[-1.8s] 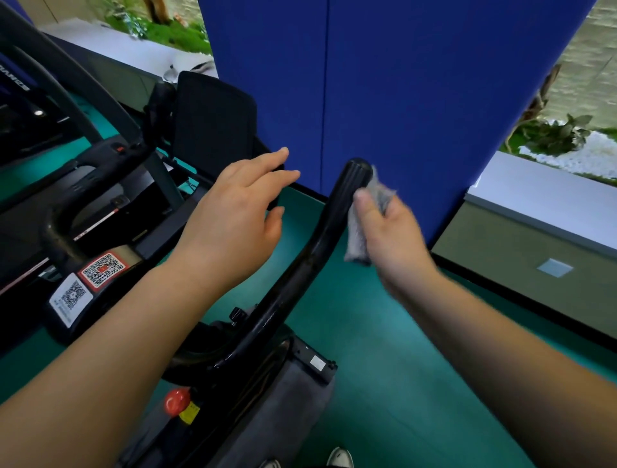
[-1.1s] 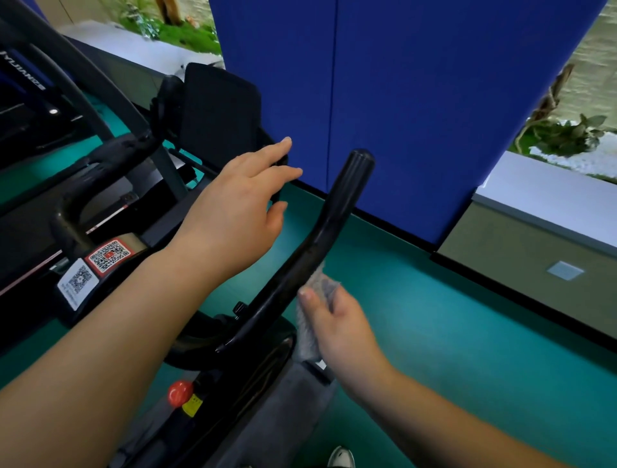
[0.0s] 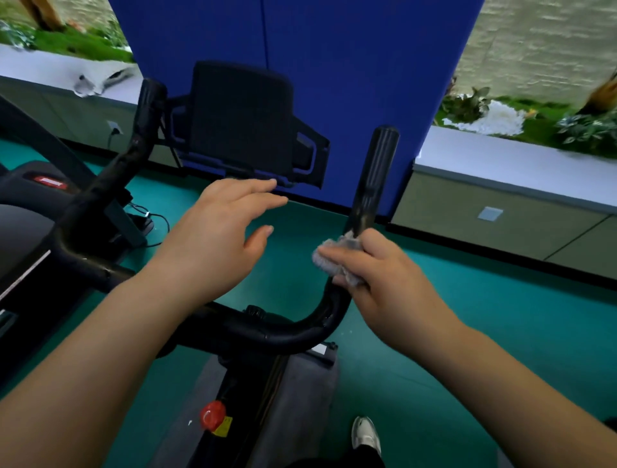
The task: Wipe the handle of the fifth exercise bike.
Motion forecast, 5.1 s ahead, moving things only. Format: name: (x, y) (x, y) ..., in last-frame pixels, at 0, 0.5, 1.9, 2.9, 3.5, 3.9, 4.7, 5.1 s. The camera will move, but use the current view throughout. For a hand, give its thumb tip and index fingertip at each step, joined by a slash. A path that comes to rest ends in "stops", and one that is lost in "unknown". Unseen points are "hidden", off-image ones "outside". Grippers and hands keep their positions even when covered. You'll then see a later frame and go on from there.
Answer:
small grey cleaning cloth: (337, 259) (322, 300) (259, 316) (192, 297) (221, 292) (296, 301) (360, 142) (348, 162)
left hand: (264, 231)/(278, 199) (238, 265)/(253, 240) (162, 301)/(177, 272) (155, 284)/(178, 264) (155, 285)/(183, 264) (195, 272)/(218, 253) (291, 189)/(298, 141) (291, 190)/(296, 148)
right hand: (337, 271)/(320, 243) (319, 317)/(308, 284) (263, 357)/(267, 316) (186, 302)/(192, 288) (209, 289)/(227, 300) (288, 301)/(294, 286) (363, 141)/(357, 136) (344, 154)/(348, 147)

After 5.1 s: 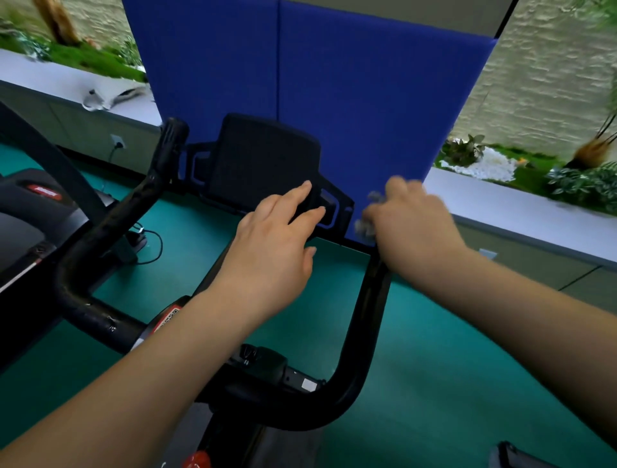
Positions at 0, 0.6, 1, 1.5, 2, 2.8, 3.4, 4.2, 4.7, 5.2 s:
small grey cleaning cloth: (367, 220) (389, 224) (408, 192) (407, 239) (380, 327) (372, 363) (326, 446) outside (170, 459) (331, 453)
left hand: (310, 246)/(318, 204) (324, 245)/(336, 202) (343, 258)/(361, 206) (353, 255)/(366, 213) (354, 261)/(370, 226) (333, 285)/(351, 256) (247, 330)/(266, 297) (201, 385)/(216, 340) (151, 386)/(174, 331) (196, 379)/(210, 336)
right hand: (365, 214)/(367, 204) (396, 233)/(382, 206) (417, 176)/(408, 164) (412, 211)/(397, 212) (391, 276)/(364, 290) (393, 286)/(370, 309) (375, 367)/(344, 373) (272, 411)/(261, 423) (191, 385)/(187, 395) (312, 425)/(358, 371)

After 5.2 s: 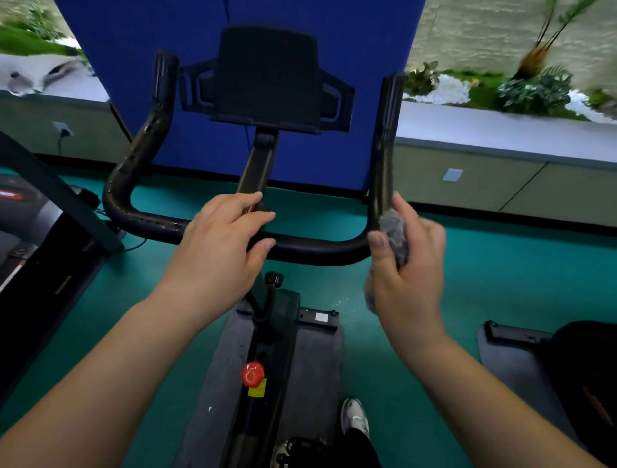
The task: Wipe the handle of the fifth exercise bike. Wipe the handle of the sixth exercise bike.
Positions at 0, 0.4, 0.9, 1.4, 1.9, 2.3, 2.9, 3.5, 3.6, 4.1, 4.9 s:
small grey cleaning cloth: (389, 249) (308, 230) (302, 230) (314, 235) (446, 212) (558, 214) (516, 159) (408, 112) (395, 102) (315, 85) (179, 102)
left hand: (269, 242)/(269, 213) (250, 241)/(257, 213) (244, 227)/(258, 206) (268, 239)/(273, 219) (374, 222)/(377, 187) (505, 232)/(500, 201) (466, 184)/(456, 165) (388, 140)/(375, 129) (377, 130)/(363, 120) (308, 113)/(291, 107) (195, 126)/(176, 129)
right hand: (374, 229)/(396, 194) (297, 231)/(294, 207) (297, 222)/(312, 231) (302, 234)/(304, 234) (442, 212)/(428, 197) (550, 222)/(541, 206) (512, 160)/(504, 155) (407, 114)/(399, 112) (394, 104)/(386, 103) (316, 86)/(309, 87) (182, 103)/(176, 108)

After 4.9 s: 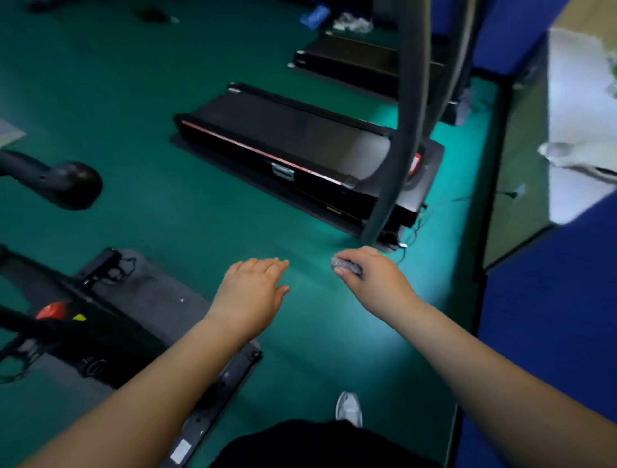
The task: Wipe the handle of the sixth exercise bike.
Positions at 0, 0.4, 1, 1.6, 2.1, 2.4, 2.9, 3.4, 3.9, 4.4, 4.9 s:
small grey cleaning cloth: (345, 265) (304, 199) (186, 145) (40, 109) (51, 164) (45, 169) (55, 174) (48, 169) (32, 164) (34, 160) (22, 149)
left hand: (287, 285)/(286, 257) (255, 240)/(245, 220) (174, 197)/(156, 185) (130, 240)/(93, 248) (54, 160)/(60, 163) (65, 173)/(66, 179) (71, 156)/(30, 165) (67, 148)/(22, 159) (75, 164)/(54, 175) (98, 144)/(67, 153) (86, 135)/(55, 141)
right hand: (337, 269)/(334, 260) (298, 204)/(291, 199) (182, 153)/(169, 148) (46, 124)/(25, 111) (77, 166)/(24, 174) (74, 171)/(33, 178) (79, 172)/(66, 174) (74, 161)/(69, 178) (38, 157)/(43, 168) (48, 160)/(49, 154) (41, 147)/(49, 149)

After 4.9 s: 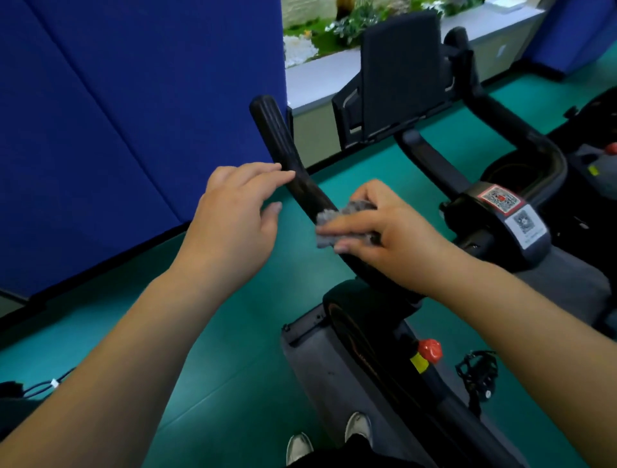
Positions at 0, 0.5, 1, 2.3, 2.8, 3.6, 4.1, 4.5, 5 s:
small grey cleaning cloth: (341, 225) (343, 238) (384, 252) (424, 257) (431, 251) (430, 270) (389, 268) (329, 210) (274, 135)
left hand: (273, 201)/(289, 167) (295, 208)/(310, 171) (331, 220)/(346, 190) (349, 234)/(356, 218) (340, 251)/(355, 222) (332, 237)/(348, 223) (297, 213)/(310, 198) (261, 172)/(277, 157) (229, 141)/(237, 108)
right hand: (333, 244)/(319, 225) (334, 248)/(327, 226) (376, 258)/(379, 241) (409, 250)/(404, 247) (423, 238)/(421, 237) (417, 287)/(378, 236) (361, 240)/(362, 236) (318, 180)/(318, 173) (271, 87)/(270, 87)

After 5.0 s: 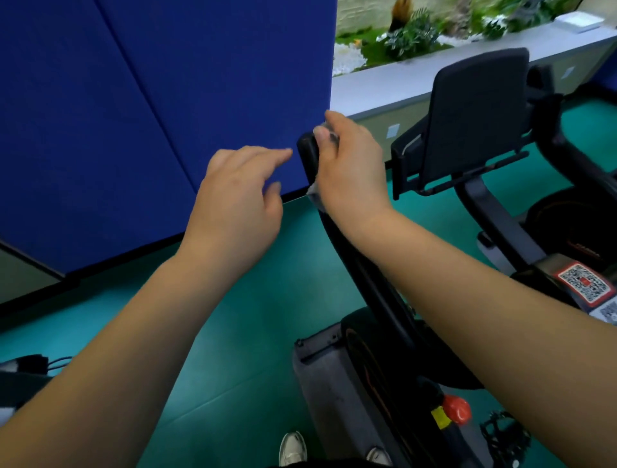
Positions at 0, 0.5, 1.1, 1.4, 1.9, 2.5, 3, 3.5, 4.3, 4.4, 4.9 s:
small grey cleaning cloth: (319, 174) (323, 166) (353, 210) (317, 224) (278, 235) (261, 262) (257, 287) (277, 273) (294, 205) (293, 199) (297, 192)
left hand: (271, 181)/(284, 146) (280, 175)/(298, 126) (317, 175)/(317, 127) (351, 264)/(314, 152) (282, 270)/(271, 195) (285, 290)/(273, 239) (246, 259)/(246, 224) (293, 292)/(282, 220) (307, 212)/(292, 171) (302, 202)/(285, 162) (306, 196)/(287, 161)
right hand: (324, 125)/(322, 122) (320, 125)/(314, 128) (359, 178)/(338, 159) (318, 142)/(280, 171) (294, 207)/(291, 201) (254, 265)/(277, 240) (266, 303)/(263, 264) (276, 276)/(297, 245) (333, 225)/(334, 164) (336, 225)/(334, 163) (337, 227)/(334, 161)

